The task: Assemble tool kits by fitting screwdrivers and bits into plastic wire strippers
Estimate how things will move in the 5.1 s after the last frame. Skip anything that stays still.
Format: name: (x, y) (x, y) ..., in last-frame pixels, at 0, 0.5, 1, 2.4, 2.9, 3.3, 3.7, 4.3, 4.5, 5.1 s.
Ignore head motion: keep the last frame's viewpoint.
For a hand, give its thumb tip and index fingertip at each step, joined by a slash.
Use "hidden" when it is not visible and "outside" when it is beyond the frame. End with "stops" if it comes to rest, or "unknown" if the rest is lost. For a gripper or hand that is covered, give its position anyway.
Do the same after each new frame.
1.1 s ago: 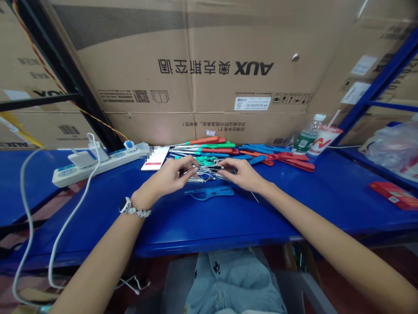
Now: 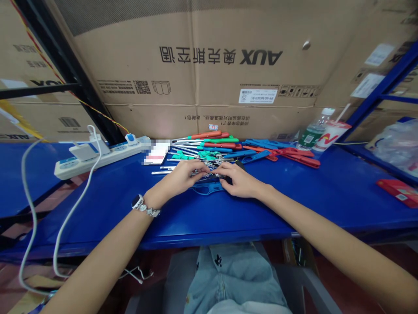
silver metal shaft with wires: (204, 176) (205, 183) (198, 187) (156, 195) (155, 194) (156, 193) (158, 194) stops
left hand: (207, 173)/(211, 174) (209, 180)/(213, 183) (212, 190)/(206, 187) (209, 193)/(205, 194) (208, 192)/(204, 194) (211, 192)/(213, 190) (212, 191)/(210, 194) stops
right hand: (220, 180)/(208, 174) (223, 184)/(213, 180) (217, 187)/(215, 187) (216, 188)/(214, 188) (215, 189)/(214, 189) (218, 198)/(213, 188) (218, 179)/(217, 178) (223, 183)/(223, 186) (225, 188)/(221, 189) (225, 188)/(221, 189)

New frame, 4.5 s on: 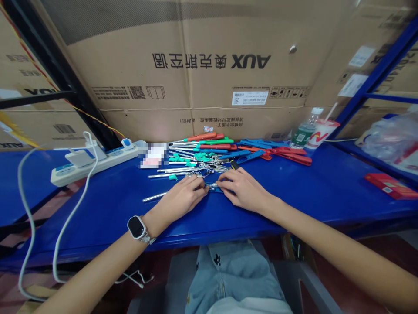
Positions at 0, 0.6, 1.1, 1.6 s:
left hand: (207, 193)/(207, 195) (208, 193)/(206, 196) (208, 192)/(206, 196) (206, 188)/(207, 183)

